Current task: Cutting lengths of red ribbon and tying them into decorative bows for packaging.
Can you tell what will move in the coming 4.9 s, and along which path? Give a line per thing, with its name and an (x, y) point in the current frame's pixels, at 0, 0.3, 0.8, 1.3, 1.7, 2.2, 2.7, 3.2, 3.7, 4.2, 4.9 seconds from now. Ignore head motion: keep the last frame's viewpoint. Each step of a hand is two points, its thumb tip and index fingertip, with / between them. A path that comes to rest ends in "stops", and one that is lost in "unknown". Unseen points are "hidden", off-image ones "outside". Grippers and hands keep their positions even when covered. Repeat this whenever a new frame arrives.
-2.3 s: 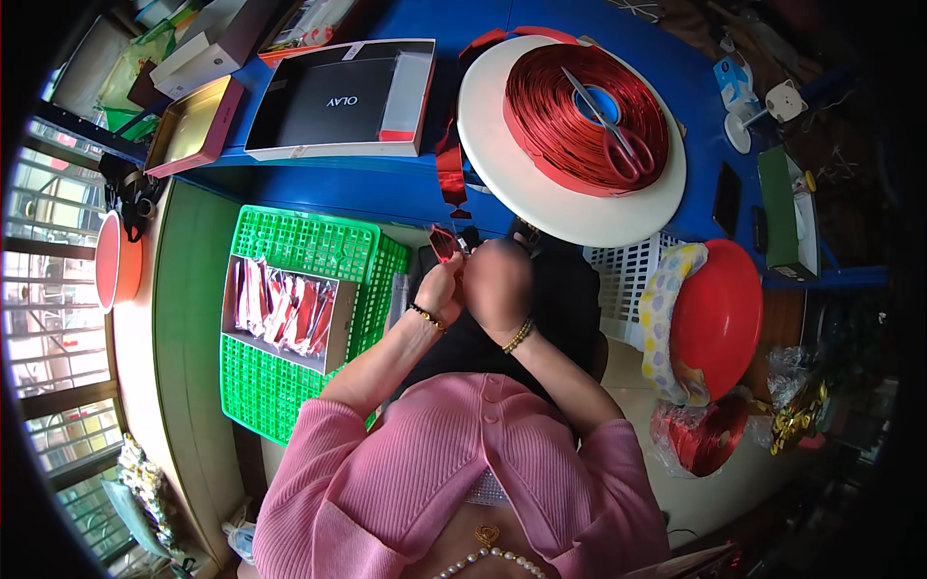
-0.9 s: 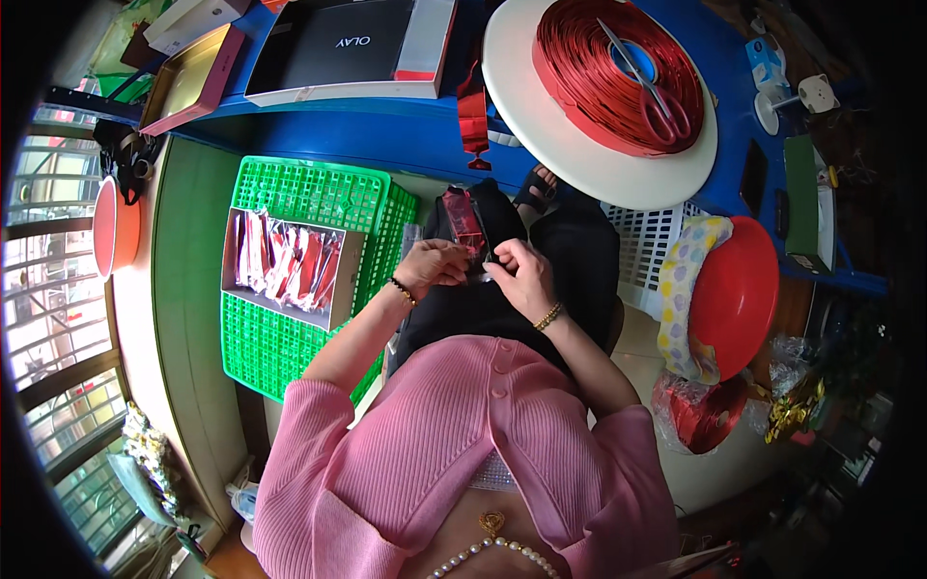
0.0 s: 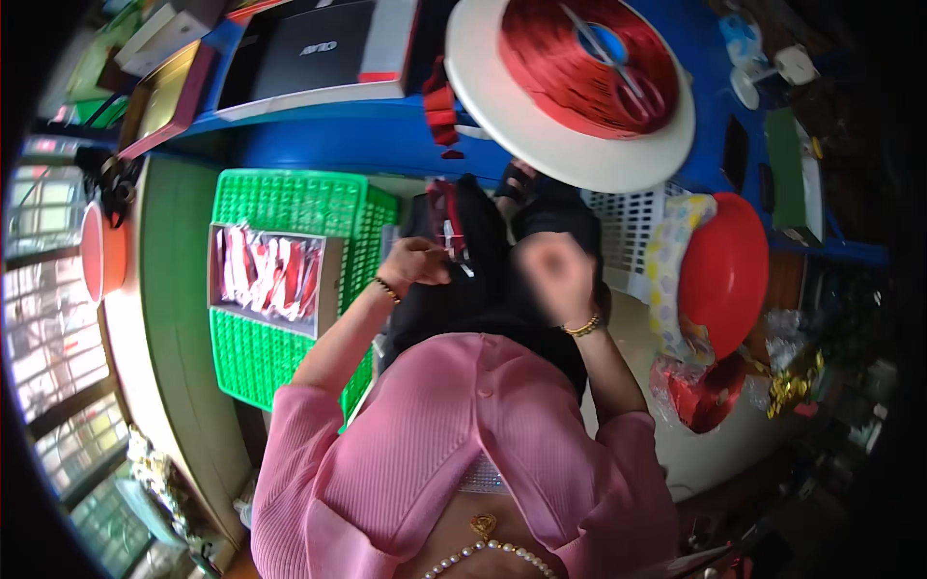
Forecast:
clear packet with folded red ribbon: (446, 224) (431, 225) (425, 223) (429, 218) (434, 222) (428, 226) (427, 230) (427, 236) (420, 233) (309, 239) hidden
red-handled scissors: (617, 69) (617, 69) (617, 69) (617, 69) (617, 69) (617, 69) (617, 69) (617, 69) (617, 69) (617, 69) (594, 59)
left hand: (440, 251)/(443, 257) (421, 254)/(422, 262) (409, 258)/(407, 258) (416, 278)/(437, 258) (423, 285)/(445, 257) (424, 293)/(432, 276) (430, 285)/(431, 279) (430, 280)/(428, 282) (422, 275)/(412, 275) (305, 277)/(301, 265) (442, 56)/(426, 30)
right hand: (527, 251)/(536, 254) (688, 258)/(689, 260) (696, 266)/(694, 263) (648, 279)/(663, 265) (533, 267)/(526, 244) (462, 277)/(456, 271) (461, 273)/(455, 266) (450, 268)/(455, 273) (437, 260)/(457, 277) (483, 240)/(485, 229) (624, 100)/(630, 94)

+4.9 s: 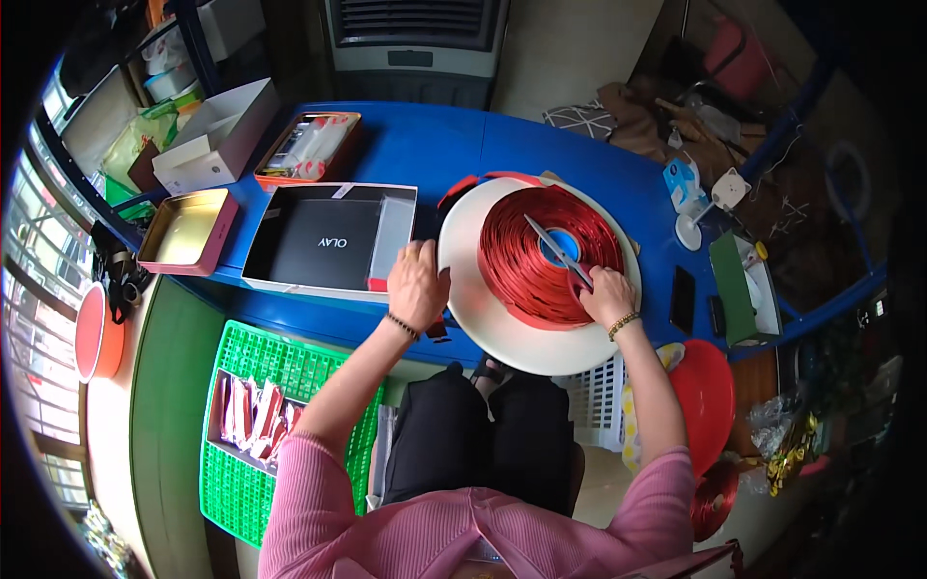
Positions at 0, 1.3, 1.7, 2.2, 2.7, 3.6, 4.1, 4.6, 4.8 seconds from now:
red-handled scissors: (565, 258) (534, 268) (537, 262) (551, 269) (553, 263) (577, 268) (531, 261) (555, 255) (556, 258)
cut length of red ribbon: hidden hidden (391, 377) (427, 345) (399, 354) (338, 405) (360, 408) (435, 334) (427, 333)
right hand: (590, 289)/(595, 283) (552, 304)/(566, 283) (555, 292)/(569, 282) (571, 295)/(582, 274) (577, 290)/(583, 267) (567, 300)/(583, 293) (551, 296)/(563, 274) (569, 295)/(581, 274) (570, 295)/(583, 274)

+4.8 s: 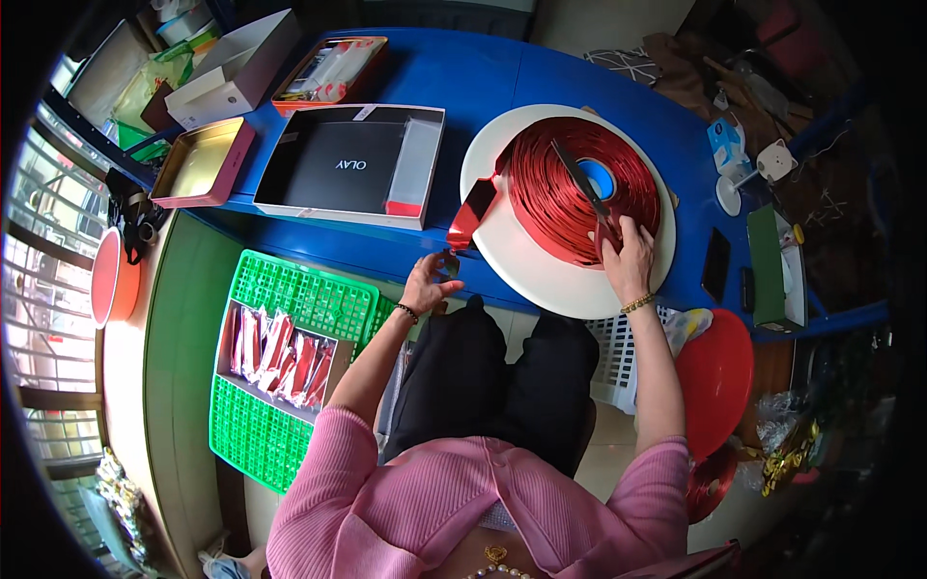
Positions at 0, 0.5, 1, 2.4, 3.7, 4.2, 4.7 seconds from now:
red-handled scissors: (591, 197) (585, 201) (530, 323) (609, 199) stops
cut length of red ribbon: (448, 265) (437, 262) (451, 264) (445, 236) (447, 284) (352, 211) (368, 261)
left hand: (460, 283)/(447, 256) (425, 271)/(421, 268) (453, 279)/(450, 279) (437, 228)/(438, 235) (461, 311)/(469, 305) (341, 141)/(367, 159) (328, 188)/(364, 212)
right hand: (602, 239)/(618, 218) (599, 241)/(615, 220) (538, 351)/(537, 352) (623, 228)/(635, 226) (463, 279)/(463, 265) (372, 334)/(387, 291) (411, 290)/(416, 281)

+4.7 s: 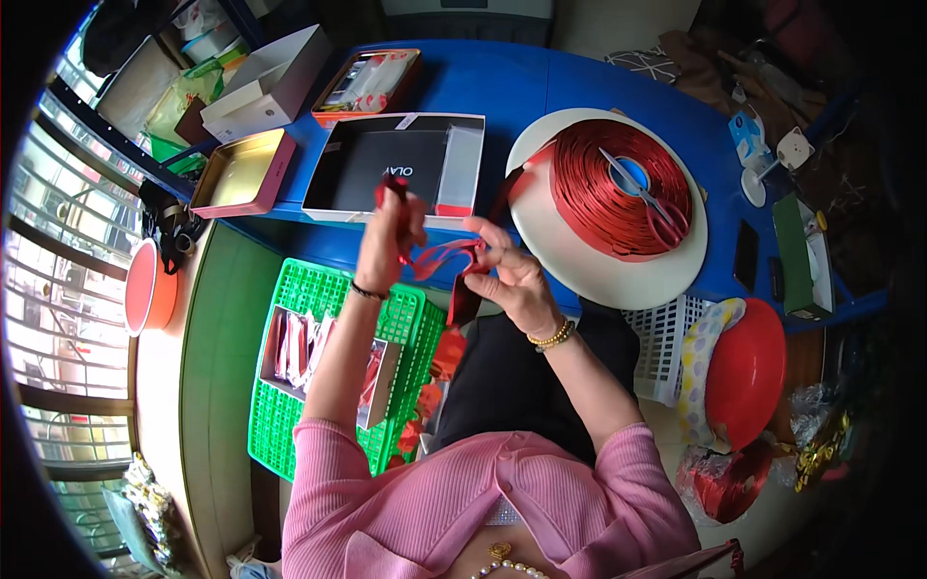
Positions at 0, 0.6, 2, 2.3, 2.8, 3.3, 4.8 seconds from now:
cut length of red ribbon: (427, 258) (464, 230) (390, 247) (451, 237) (405, 232) (487, 253) (532, 372)
left hand: (386, 190)/(420, 213) (482, 226)/(495, 237) (335, 171)/(373, 179) (441, 247)/(463, 221) (371, 174)/(403, 185) (505, 265)/(509, 246) (545, 377)/(548, 374)
right hand: (469, 284)/(474, 276) (486, 277)/(497, 216) (467, 332)/(463, 324) (481, 240)/(477, 222) (476, 330)/(473, 308) (497, 238)/(492, 223) (538, 349)/(532, 343)

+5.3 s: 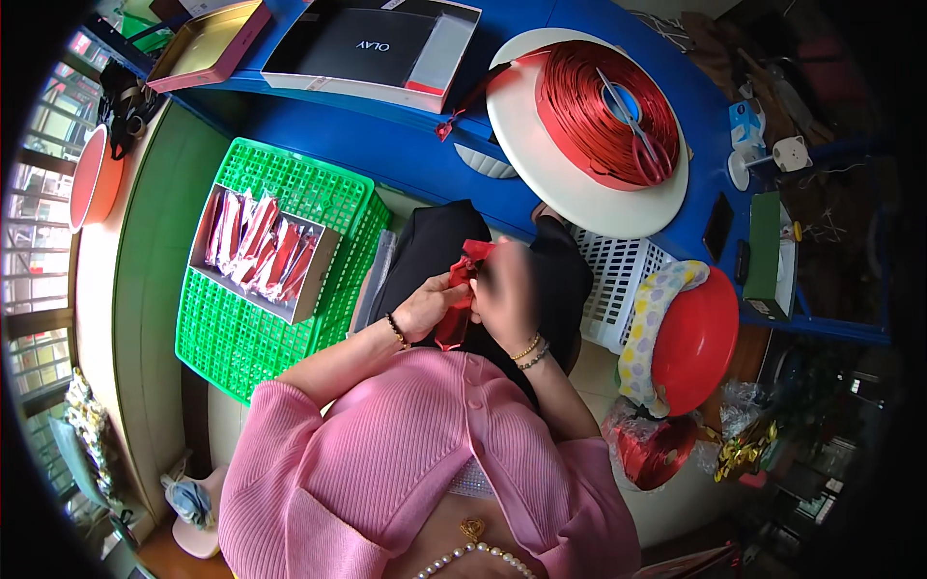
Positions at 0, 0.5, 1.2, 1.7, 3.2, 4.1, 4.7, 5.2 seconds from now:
cut length of red ribbon: (459, 294) (459, 299) (464, 280) (456, 279) (450, 289) (465, 280) (454, 230) (467, 238)
left hand: (469, 285)/(481, 285) (472, 302)/(481, 308) (475, 274)/(484, 277) (468, 272)/(481, 267) (475, 273)/(485, 283) (472, 250)/(484, 255) (453, 208)/(469, 211) (454, 189)/(472, 190)
right hand: (477, 280)/(489, 249) (464, 287)/(462, 274) (486, 255)/(485, 244) (485, 263)/(487, 261) (473, 258)/(482, 242) (472, 258)/(483, 242) (461, 260)/(466, 247) (469, 247)/(471, 257)

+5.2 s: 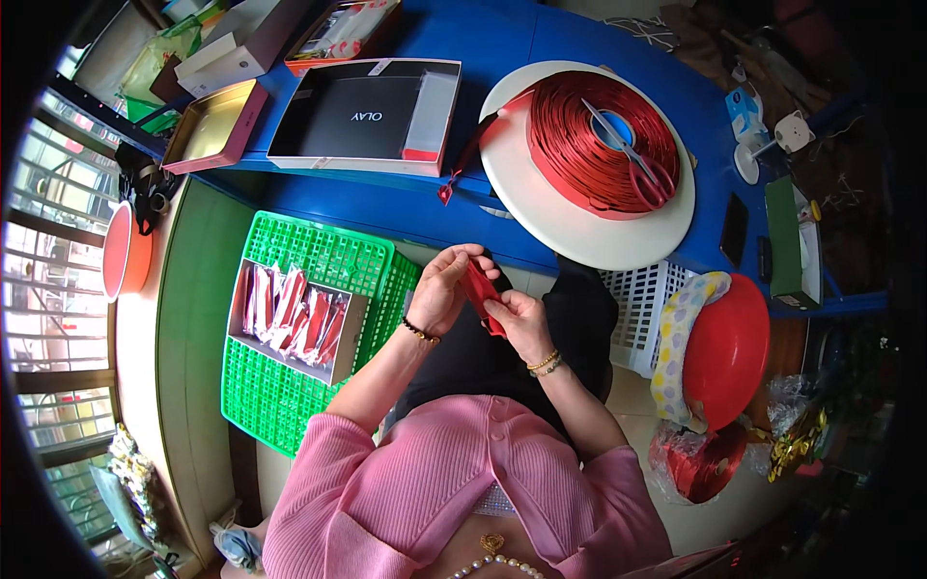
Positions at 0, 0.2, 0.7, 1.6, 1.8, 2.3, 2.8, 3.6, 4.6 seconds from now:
cut length of red ribbon: (482, 294) (482, 290) (484, 255) (501, 268) (520, 266) (501, 255) (493, 274) (496, 274) (471, 280)
clear plastic sleeve: hidden hidden hidden hidden (394, 110) (461, 196) (471, 207) (463, 220) (438, 229)
left hand: (462, 250)/(479, 248) (455, 250)/(470, 248) (442, 202)/(447, 198) (397, 120)/(392, 121) (389, 122)/(386, 127) (445, 202)/(446, 211) (451, 220)/(461, 225) (456, 228)/(459, 238) (454, 233)/(469, 237)
right hand: (486, 301)/(489, 311) (481, 304)/(496, 292) (483, 278)/(495, 277) (506, 295)/(518, 295) (521, 295)/(533, 294) (505, 280)/(519, 278) (493, 297)/(507, 296) (496, 294)/(508, 295) (491, 309)/(493, 285)

